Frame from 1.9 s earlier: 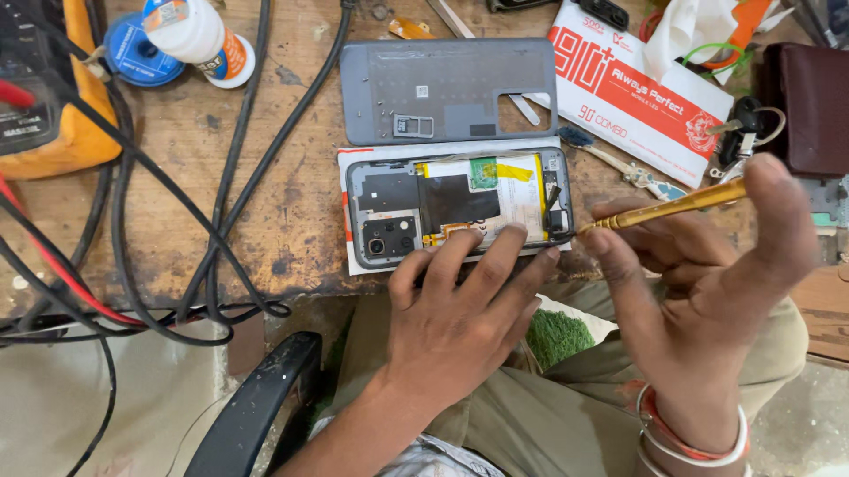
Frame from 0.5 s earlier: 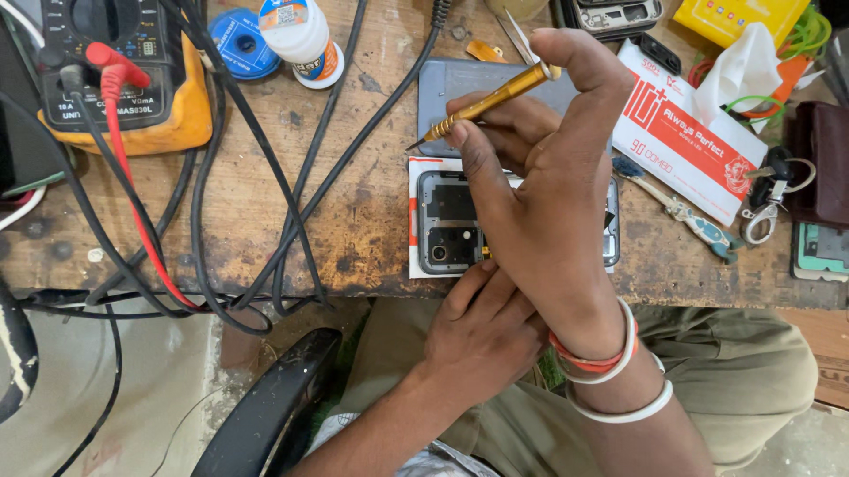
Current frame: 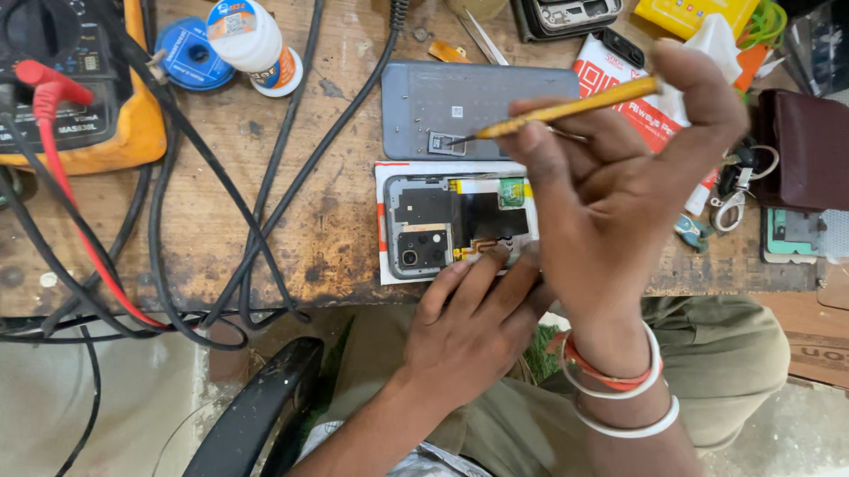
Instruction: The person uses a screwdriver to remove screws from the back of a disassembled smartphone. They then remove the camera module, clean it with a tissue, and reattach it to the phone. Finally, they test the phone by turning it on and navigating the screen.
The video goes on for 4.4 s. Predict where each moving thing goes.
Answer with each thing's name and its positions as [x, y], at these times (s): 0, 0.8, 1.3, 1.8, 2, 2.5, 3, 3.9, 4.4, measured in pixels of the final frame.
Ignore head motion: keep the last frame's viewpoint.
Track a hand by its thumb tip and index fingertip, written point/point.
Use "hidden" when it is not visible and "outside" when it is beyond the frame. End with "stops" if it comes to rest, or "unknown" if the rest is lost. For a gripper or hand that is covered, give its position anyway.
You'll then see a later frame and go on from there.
gold precision screwdriver: [568, 109] [691, 186] [689, 185] [658, 167] [657, 159] [666, 145] [678, 143] [507, 120] [501, 120]
left hand: [526, 305]/[548, 274] [536, 294]/[568, 268] [537, 295]/[568, 267] [534, 294]/[568, 267] [534, 296]/[568, 268] [538, 296]/[571, 267] [537, 295]/[569, 267] [538, 321]/[543, 293] [534, 322]/[538, 296]
right hand: [535, 139]/[653, 81] [661, 214]/[792, 186] [653, 218]/[783, 188] [606, 187]/[718, 139] [609, 173]/[711, 124] [607, 164]/[720, 90] [613, 173]/[740, 108] [481, 142]/[563, 87] [475, 137]/[552, 78]

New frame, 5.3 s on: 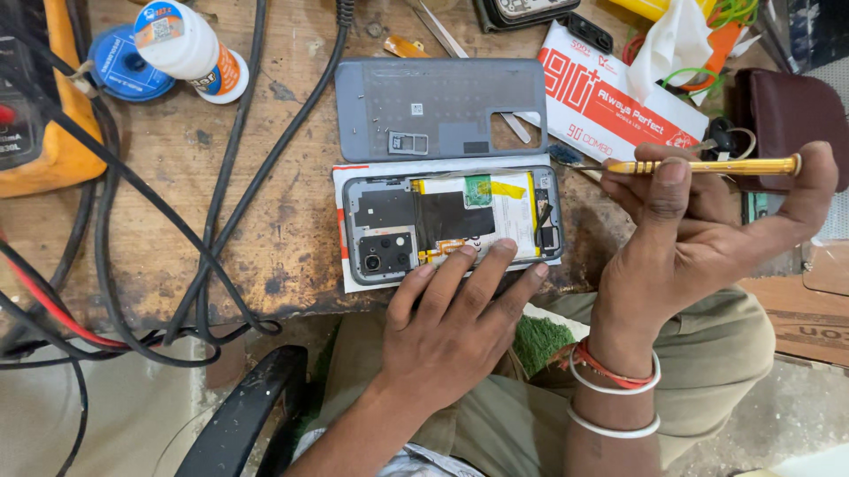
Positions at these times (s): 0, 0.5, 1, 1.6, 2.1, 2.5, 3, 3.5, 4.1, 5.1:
gold precision screwdriver: [692, 167] [688, 175] [673, 162] [650, 135] [648, 124] [647, 110] [646, 122] [482, 96] [462, 82] [700, 202]
left hand: [508, 301]/[540, 269] [513, 301]/[543, 265] [512, 298]/[542, 264] [512, 298]/[541, 264] [511, 297]/[541, 265] [511, 297]/[542, 263] [513, 295]/[540, 262] [514, 312]/[518, 281] [513, 312]/[516, 283] [512, 300]/[542, 264]
right hand: [673, 186]/[799, 173] [669, 181]/[789, 170] [651, 172]/[769, 161] [607, 162]/[721, 119] [595, 143]/[719, 86] [592, 148]/[715, 74] [588, 155]/[724, 79] [461, 119]/[568, 52] [436, 108]/[519, 41] [687, 208]/[799, 189]

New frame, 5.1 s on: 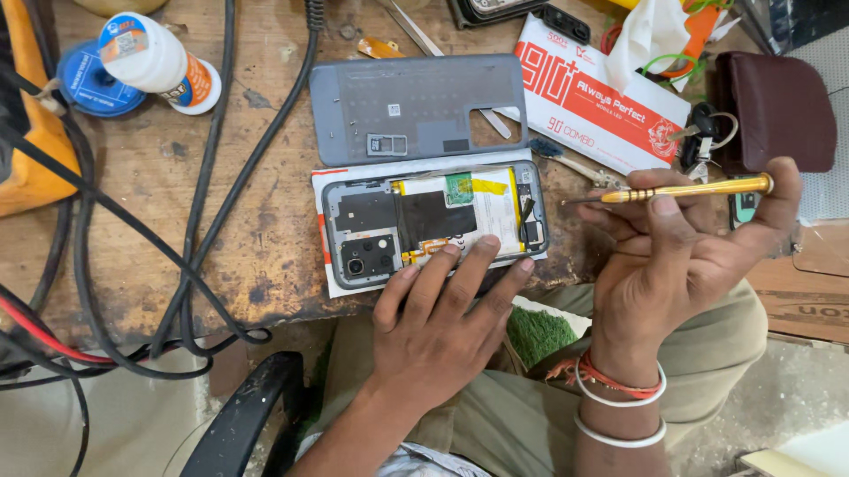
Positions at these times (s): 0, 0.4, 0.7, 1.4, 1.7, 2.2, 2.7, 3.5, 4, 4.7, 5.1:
gold precision screwdriver: [677, 191] [650, 197] [647, 195] [617, 190] [617, 186] [622, 185] [621, 185] [494, 96] [409, 62] [485, 119] [482, 124]
left hand: [499, 298]/[523, 260] [500, 296]/[526, 262] [501, 296]/[524, 260] [499, 299]/[523, 259] [501, 299]/[523, 260] [506, 302]/[516, 259] [505, 302]/[520, 271] [492, 310]/[506, 276] [499, 314]/[493, 294] stops
right hand: [663, 197]/[774, 173] [638, 198]/[740, 170] [634, 200]/[733, 170] [567, 209]/[680, 165] [568, 207]/[691, 138] [575, 201]/[682, 128] [568, 201]/[694, 126] [456, 132]/[608, 10] [394, 103]/outside [438, 141]/[566, 40] [434, 146]/[556, 48]

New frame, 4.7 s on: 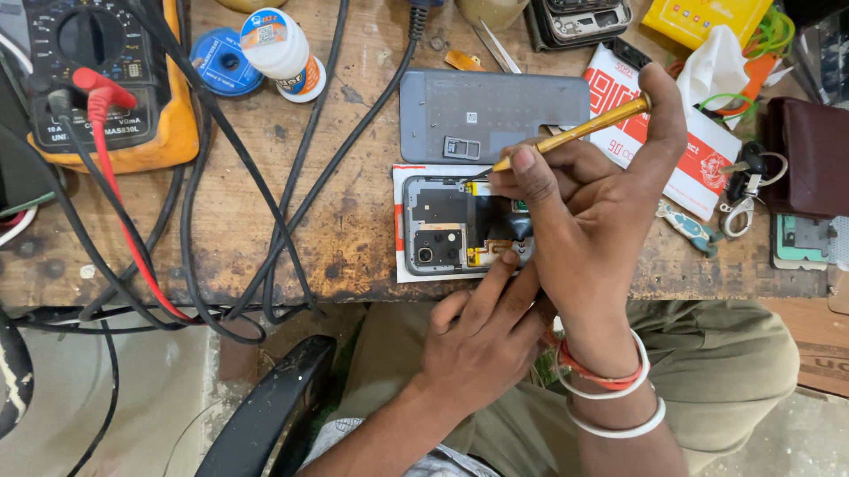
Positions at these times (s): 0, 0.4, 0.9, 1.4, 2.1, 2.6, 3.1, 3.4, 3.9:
gold precision screwdriver: [568, 135] [564, 139] [564, 137] [547, 150] [502, 137] [529, 121] [507, 132] [515, 126] [515, 77]
right hand: [525, 150]/[651, 73] [519, 154]/[641, 79] [517, 157]/[641, 78] [491, 176]/[614, 111] [475, 175]/[539, 75] [483, 167]/[566, 51] [478, 164]/[556, 50] [486, 171]/[560, 63] [489, 106]/[576, 27]

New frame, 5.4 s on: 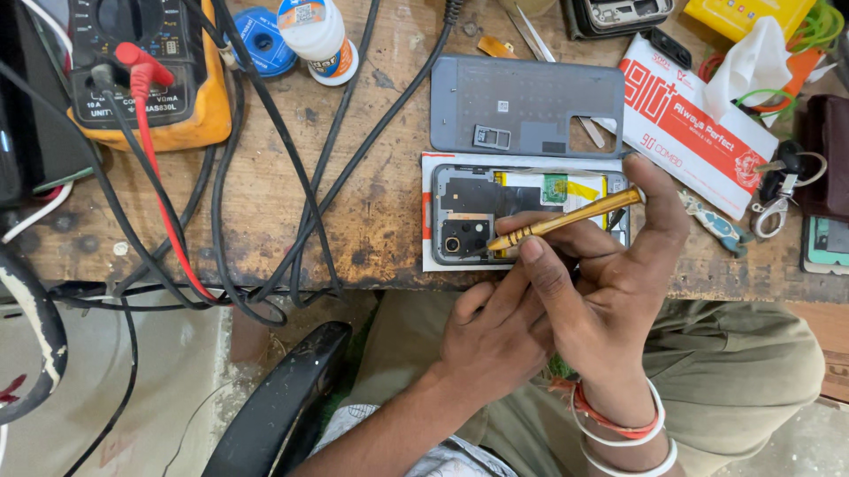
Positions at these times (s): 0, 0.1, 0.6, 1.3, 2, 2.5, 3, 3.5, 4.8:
gold precision screwdriver: [564, 220] [564, 220] [569, 222] [568, 225] [518, 268] [491, 259] [509, 251] [505, 252] [525, 100]
left hand: [559, 315]/[565, 283] [562, 317]/[565, 285] [558, 315]/[565, 283] [563, 317]/[565, 285] [555, 314]/[570, 289] [557, 322]/[564, 285] [553, 335]/[562, 291] [562, 316]/[562, 280] [558, 318]/[564, 295]
right hand: [535, 243]/[632, 177] [537, 240]/[635, 176] [541, 241]/[639, 177] [540, 244]/[645, 174] [499, 280]/[559, 227] [471, 279]/[514, 200] [471, 279]/[521, 200] [487, 273]/[532, 191] [505, 116]/[575, 64]

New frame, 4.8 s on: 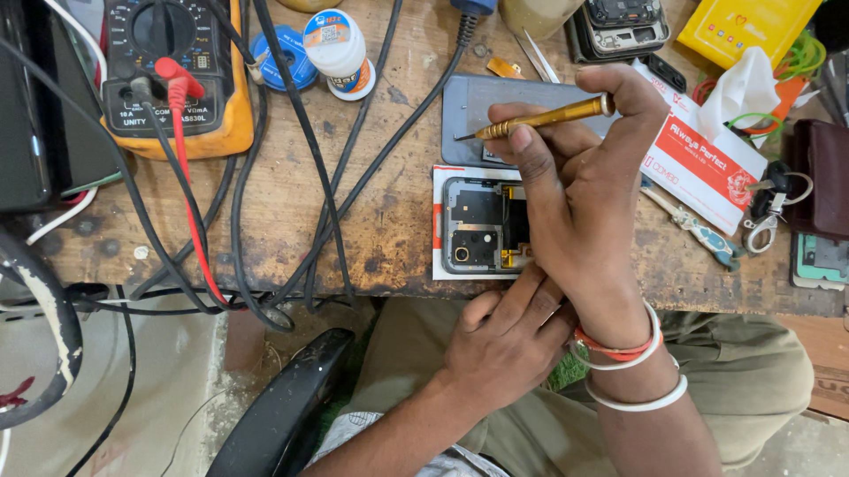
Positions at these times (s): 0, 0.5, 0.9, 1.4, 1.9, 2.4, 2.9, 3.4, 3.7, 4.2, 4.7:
gold precision screwdriver: [540, 119] [562, 122] [572, 211] [550, 220] [547, 235] [504, 155] [485, 140] [575, 113] [555, 252] [541, 257] [502, 260]
left hand: [563, 327]/[570, 305] [566, 326]/[574, 299] [562, 328]/[576, 301] [559, 325]/[566, 304] [557, 328]/[568, 299] [547, 326]/[556, 290] [559, 324]/[577, 294] [554, 319]/[583, 278] [559, 332]/[567, 295] [558, 333]/[563, 299] [559, 337]/[571, 287]
right hand: [521, 134]/[589, 89] [540, 126]/[623, 72] [554, 213]/[638, 149] [533, 230]/[611, 170] [516, 253]/[602, 183] [459, 260]/[481, 225] [482, 132]/[533, 80] [581, 129]/[639, 50] [557, 256]/[657, 235] [542, 268]/[628, 261] [490, 270]/[538, 256]

